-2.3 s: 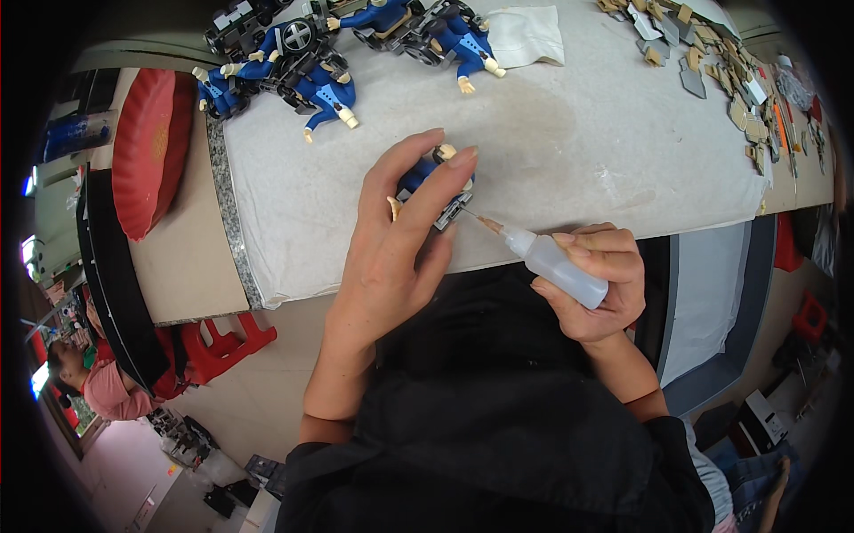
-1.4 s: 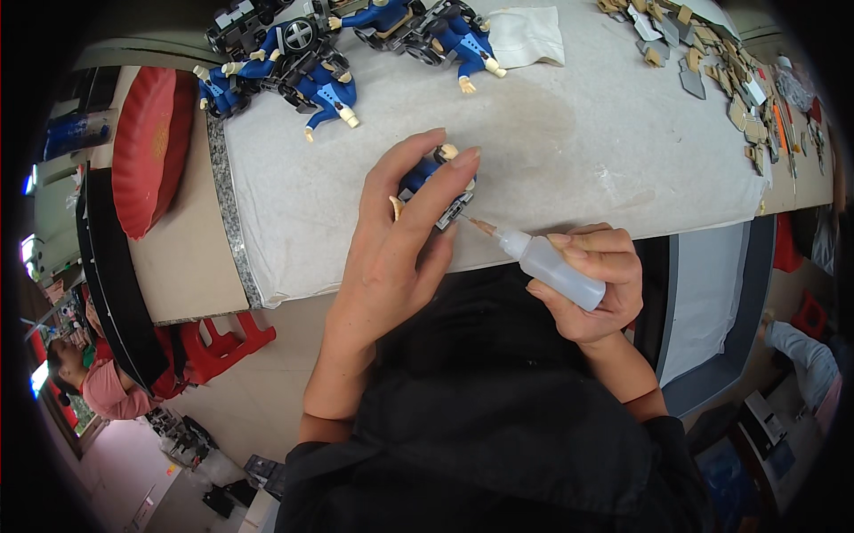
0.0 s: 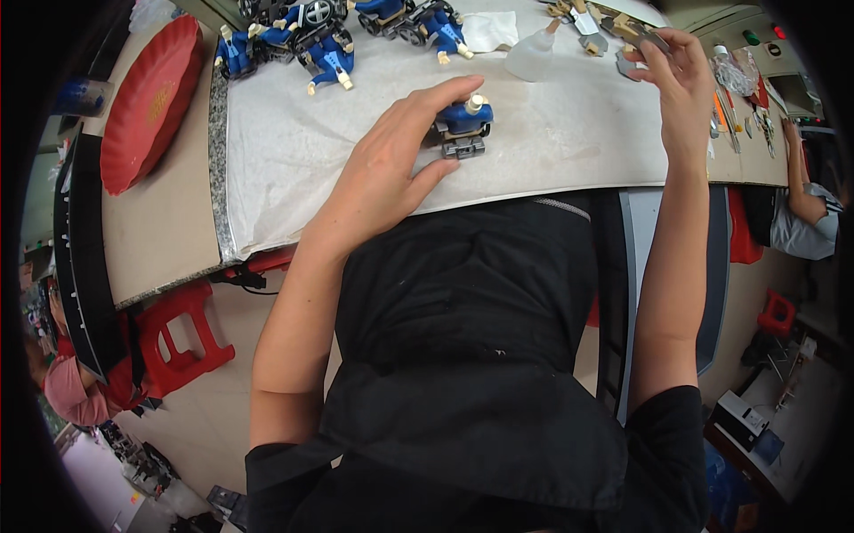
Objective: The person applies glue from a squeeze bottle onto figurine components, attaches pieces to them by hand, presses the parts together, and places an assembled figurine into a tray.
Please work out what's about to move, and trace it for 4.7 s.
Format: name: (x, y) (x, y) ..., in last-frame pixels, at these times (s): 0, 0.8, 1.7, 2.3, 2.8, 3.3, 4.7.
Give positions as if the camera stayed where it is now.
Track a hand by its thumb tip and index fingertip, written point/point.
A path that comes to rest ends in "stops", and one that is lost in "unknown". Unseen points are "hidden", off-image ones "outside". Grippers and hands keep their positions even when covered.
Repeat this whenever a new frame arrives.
blue figurine on black wheeled base: (463, 127) (468, 113) (462, 118) (461, 119) (468, 121) (513, 291) (504, 315)
grey and tan plastic piece: (643, 51) (475, 134) (467, 133) (463, 135) (470, 134) (504, 279) (500, 305)
left hand: (453, 166)/(471, 88) (455, 156)/(477, 77) (453, 154)/(483, 76) (473, 144)/(481, 96) (481, 150)/(488, 104) (505, 285)/(510, 234) (502, 319)/(508, 268)
right hand: (643, 42)/(645, 31) (509, 127)/(500, 111) (501, 123)/(500, 113) (497, 129)/(494, 125) (493, 177)/(489, 124) (481, 317)/(513, 251) (470, 340)/(503, 280)

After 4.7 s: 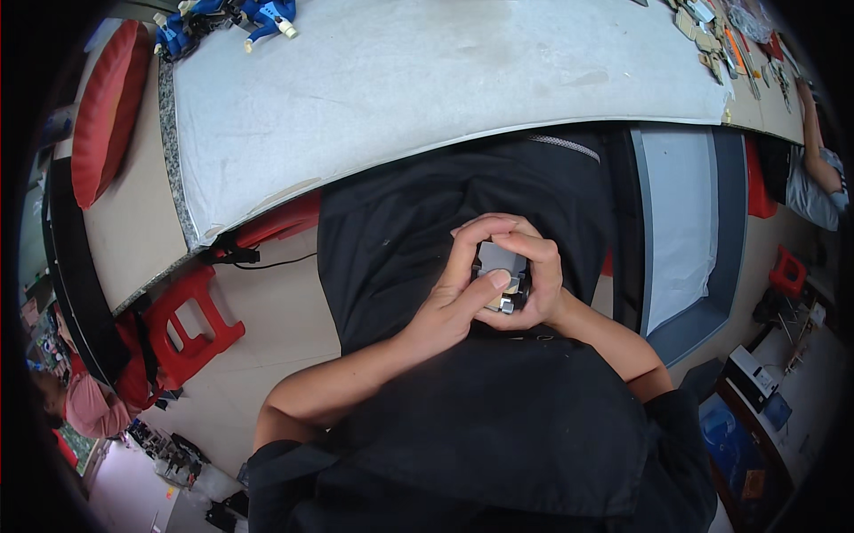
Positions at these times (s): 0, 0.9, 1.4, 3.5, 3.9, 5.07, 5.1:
blue figurine on black wheeled base: (503, 277) (493, 263) (495, 259) hidden (737, 255) (511, 244) (512, 245)
grey and tan plastic piece: (498, 265) (491, 251) (494, 246) hidden (749, 231) (505, 224) (506, 222)
left hand: (501, 281)/(505, 222) (493, 262)/(490, 212) (492, 255)/(481, 211) unknown
right hand: (467, 306)/(499, 237) (457, 290)/(492, 222) (461, 289)/(499, 210) unknown

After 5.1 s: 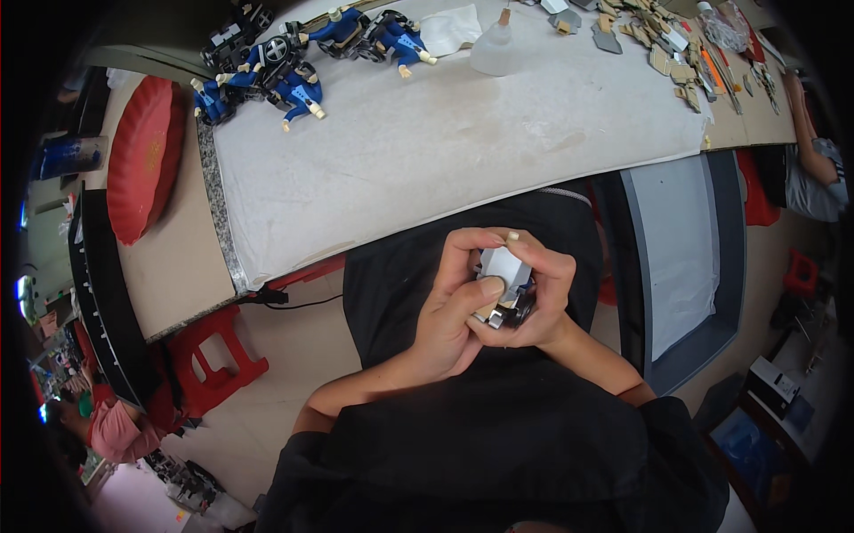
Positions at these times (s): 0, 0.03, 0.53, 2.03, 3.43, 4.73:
blue figurine on black wheeled base: (506, 288) (506, 288) (506, 286) (540, 271) (570, 286) (567, 306)
grey and tan plastic piece: (500, 272) (501, 271) (502, 269) (543, 255) (565, 267) (570, 286)
right hand: (458, 304)/(513, 243) (458, 303)/(514, 243) (457, 305)/(517, 240) (491, 289)/(562, 236) (517, 296)/(585, 237) (519, 311)/(584, 253)

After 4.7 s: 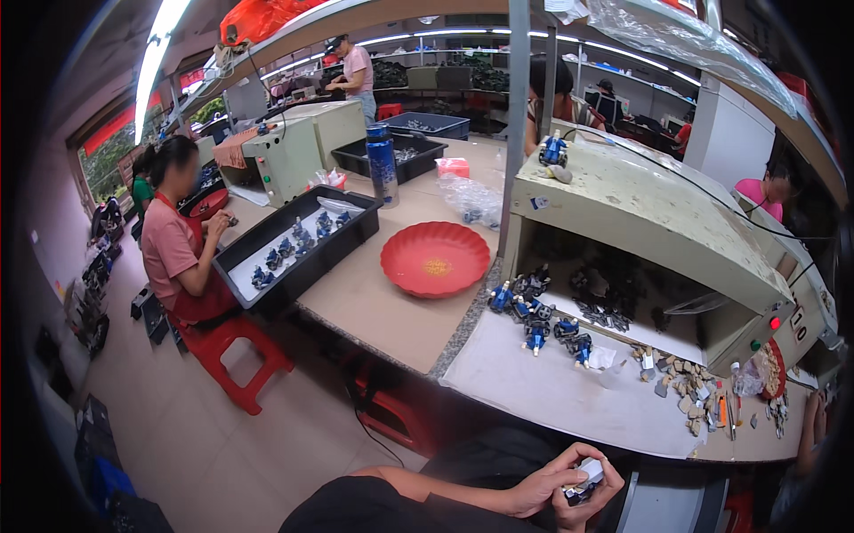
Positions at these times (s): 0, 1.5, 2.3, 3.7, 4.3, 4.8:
blue figurine on black wheeled base: (582, 482) (600, 460) (577, 454) stops
grey and tan plastic piece: (588, 472) (605, 454) (581, 446) stops
left hand: (586, 473)/(599, 458) (605, 454)/(612, 443) (579, 441)/(587, 429) (585, 448)/(589, 438) stops
right hand: (552, 486)/(600, 464) (570, 465)/(616, 449) (557, 453)/(599, 437) (561, 457)/(598, 443) stops

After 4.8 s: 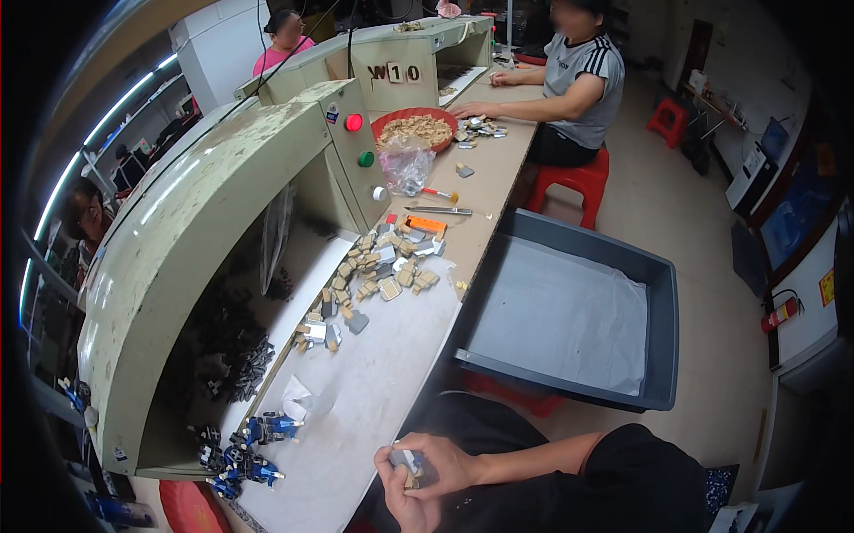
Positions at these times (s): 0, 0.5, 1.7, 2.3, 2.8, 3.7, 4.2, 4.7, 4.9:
blue figurine on black wheeled base: (411, 468) (412, 464) (399, 414) (397, 419) (403, 414) (393, 437) (404, 429) (401, 443) (406, 442)
grey and tan plastic piece: (403, 462) (404, 459) (390, 408) (386, 414) (394, 409) (382, 432) (393, 424) (388, 436) (395, 437)
grey and tan plastic piece: (464, 169) (464, 169) (460, 169) (437, 184) (355, 89) (311, 88) stops
clear plastic bag of small parts: (406, 164) (406, 164) (406, 164) (406, 164) (406, 164) (401, 159) (388, 179) (395, 167) (395, 167)
left hand: (398, 468)/(386, 447) (399, 465)/(388, 444) (383, 409)/(376, 396) (381, 413)/(373, 400) (389, 410)/(381, 398) (374, 436)/(362, 417) (387, 427)/(374, 409) (381, 440)/(370, 420) (385, 445)/(374, 424)
right hand: (406, 490)/(399, 445) (406, 487)/(398, 443) (463, 175)/(470, 168) (447, 187)/(450, 189) (368, 91)/(365, 94) (390, 159)/(396, 148) (403, 193)/(397, 173) (418, 214)/(418, 197) (429, 230)/(422, 215)

